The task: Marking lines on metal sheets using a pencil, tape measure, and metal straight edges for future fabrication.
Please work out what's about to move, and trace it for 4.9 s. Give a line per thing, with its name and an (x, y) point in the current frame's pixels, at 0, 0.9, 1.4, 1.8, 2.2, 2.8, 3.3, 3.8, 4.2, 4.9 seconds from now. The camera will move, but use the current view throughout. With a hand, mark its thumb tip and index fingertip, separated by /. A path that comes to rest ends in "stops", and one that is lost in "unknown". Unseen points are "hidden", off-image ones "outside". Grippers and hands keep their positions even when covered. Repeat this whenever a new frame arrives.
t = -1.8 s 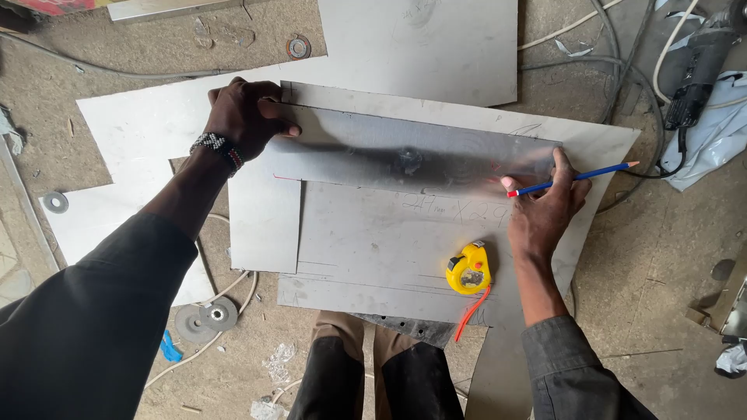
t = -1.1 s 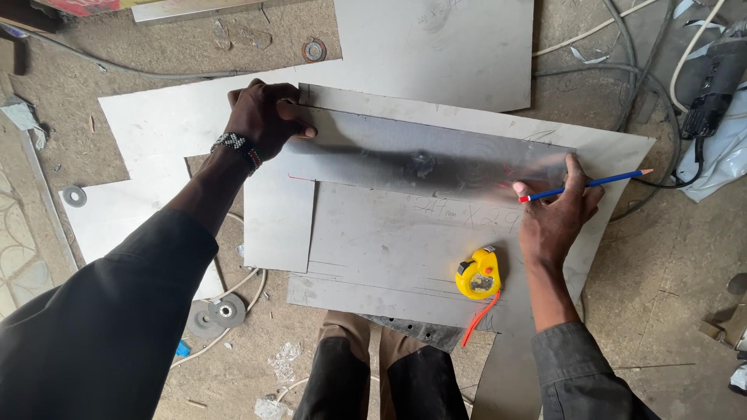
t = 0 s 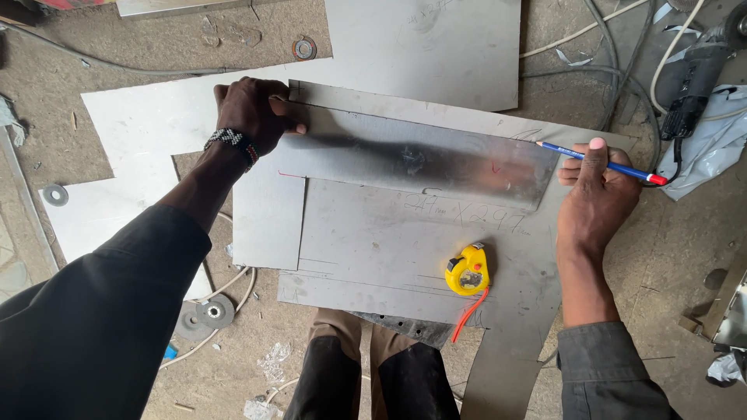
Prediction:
blue pencil with red end: (602, 163) (587, 159) (535, 179) (523, 184) (523, 183) (511, 130) (325, 101) (300, 119) (303, 117) (333, 111)
L-shaped shiny metal sheet: (360, 148) (357, 148) (359, 150) (363, 149) (355, 146) (334, 139) (305, 147) (298, 148) (307, 144) (312, 142)
left hand: (305, 133)/(292, 111) (304, 132)/(291, 110) (303, 133)/(291, 113) (308, 133)/(282, 75) (444, 190)/(369, 134) (444, 189)/(373, 129) (397, 162)/(359, 131) (398, 163)/(359, 134) (426, 175)/(370, 134) (446, 190)/(368, 133)
right hand: (602, 142)/(574, 152) (581, 142)/(563, 151) (511, 179)/(512, 165) (502, 189)/(503, 162) (494, 187)/(504, 158) (504, 112)/(481, 107) (312, 100)/(300, 101) (290, 113)/(274, 116) (293, 113)/(278, 114) (315, 109)/(310, 114)

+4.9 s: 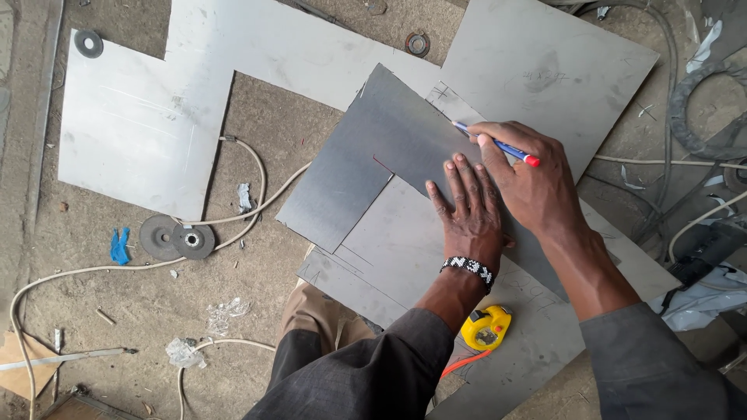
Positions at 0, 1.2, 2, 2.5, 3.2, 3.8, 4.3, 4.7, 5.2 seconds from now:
blue pencil with red end: (497, 144) (561, 175) (674, 274) (675, 280) (696, 263) (668, 250) (654, 239) (633, 224) (648, 227)
L-shaped shiny metal sheet: (416, 145) (426, 145) (444, 158) stops
right hand: (483, 133)/(469, 133) (549, 166)/(534, 168) (658, 255)/(632, 250) (659, 265)/(637, 258) (660, 245)/(650, 255) (633, 229)/(623, 235) (624, 218)/(614, 227) (604, 204)/(590, 209) (626, 208)/(595, 206)

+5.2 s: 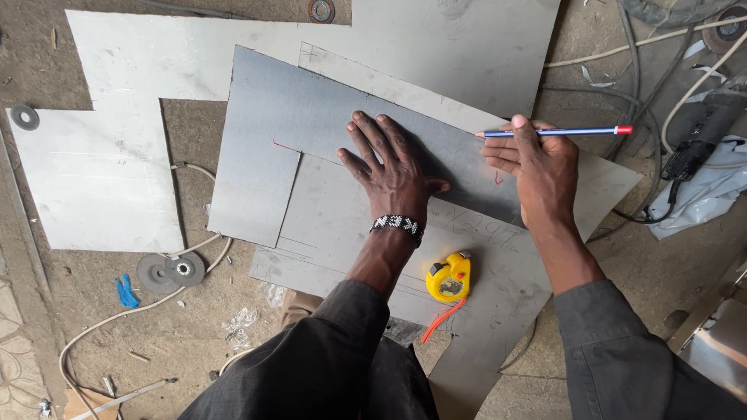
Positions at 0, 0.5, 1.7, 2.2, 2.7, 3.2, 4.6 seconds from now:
blue pencil with red end: (554, 132) (549, 136) (533, 139) (552, 135) (577, 149) (607, 158) (601, 274)
L-shaped shiny metal sheet: (343, 123) (345, 123) (341, 121) (341, 121) (342, 123) (346, 123) (357, 158)
left hand: (445, 191)/(381, 118) (445, 192)/(383, 119) (446, 190)/(382, 118) (446, 190)/(380, 117) (445, 188)/(380, 116) (446, 192)/(381, 115) (425, 206)/(382, 154)
right hand: (523, 119)/(501, 126) (553, 120)/(517, 140) (499, 134)/(486, 131) (517, 135)/(502, 131) (542, 146)/(529, 138) (573, 156)/(560, 149) (585, 259)/(577, 253)

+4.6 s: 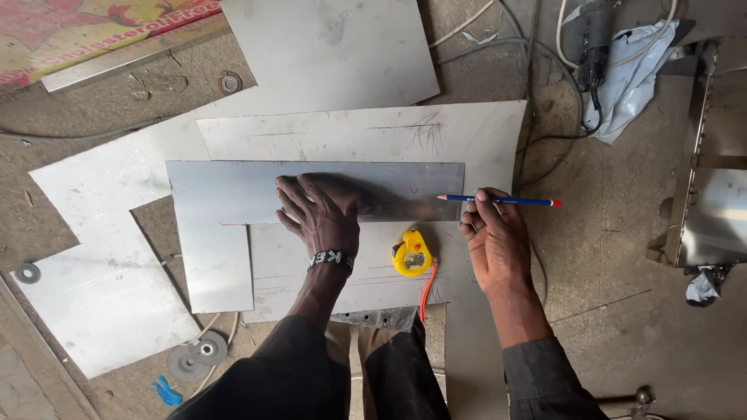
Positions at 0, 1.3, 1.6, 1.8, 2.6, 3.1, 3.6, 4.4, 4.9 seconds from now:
blue pencil with red end: (500, 199) outside outside outside outside outside outside (607, 65) (619, 82)
L-shaped shiny metal sheet: (286, 191) (351, 204) stops
angle grinder: (596, 41) (596, 41) (596, 41) (596, 41) (596, 41) (596, 41) (596, 41) (595, 16) (623, 54)
left hand: (356, 206)/(301, 180) outside outside outside outside outside (689, 144)/(672, 134) (593, 38)/(570, 27) (624, 70)/(594, 65)
right hand: (481, 193)/(477, 191) outside outside outside outside outside outside (593, 89)/(598, 74) (595, 102)/(593, 95)

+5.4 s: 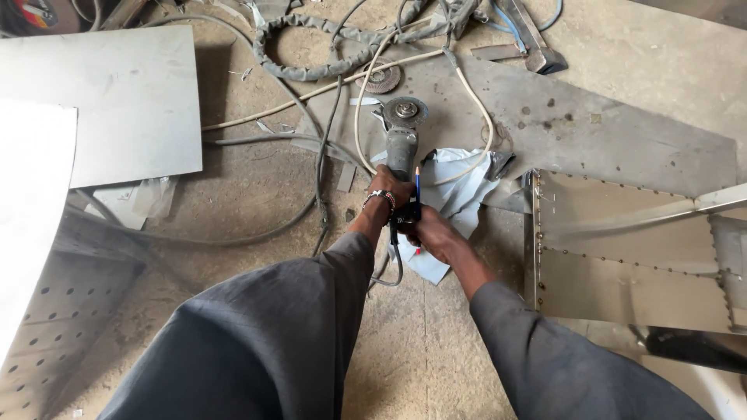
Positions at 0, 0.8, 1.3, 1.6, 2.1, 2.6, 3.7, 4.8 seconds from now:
blue pencil with red end: (418, 198) (417, 184) (471, 181) (450, 171) (434, 185) (432, 181) (424, 193) (432, 180)
angle grinder: (400, 157) (385, 145) (379, 184) (380, 195) stops
left hand: (414, 187)/(391, 177) (401, 183)/(377, 176) (395, 229)/(371, 208) (383, 243)/(360, 212) stops
right hand: (396, 225)/(397, 213) (413, 195)/(404, 207) (478, 211)/(466, 195) (463, 194)/(451, 164) (452, 202)/(442, 186) (449, 202)/(439, 186) (445, 208)/(436, 206) (451, 199)/(441, 186)

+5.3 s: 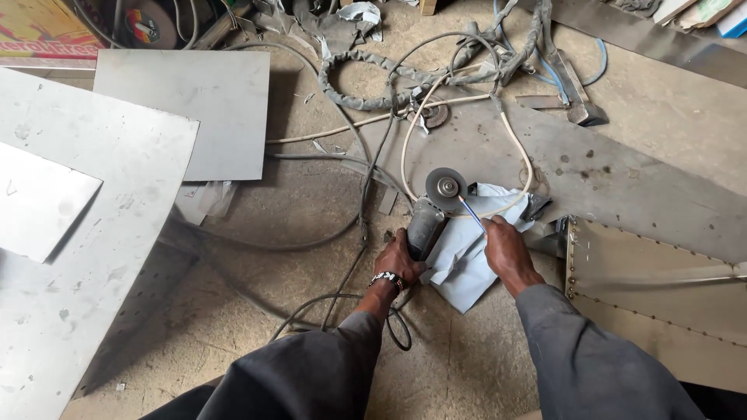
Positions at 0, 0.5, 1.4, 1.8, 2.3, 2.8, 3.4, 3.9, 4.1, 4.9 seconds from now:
blue pencil with red end: (473, 215) (464, 231) (475, 215) (474, 217) (468, 222) (475, 218) (469, 221) (476, 217) (475, 217) (468, 222)
right hand: (489, 235)/(483, 225) (482, 243)/(472, 238) (487, 234)/(480, 224) (485, 237)/(481, 224) (484, 239)/(472, 235) (489, 232)/(481, 222) (485, 234)/(473, 225) (488, 234)/(481, 224) (485, 234)/(479, 222) (484, 235)/(472, 226)

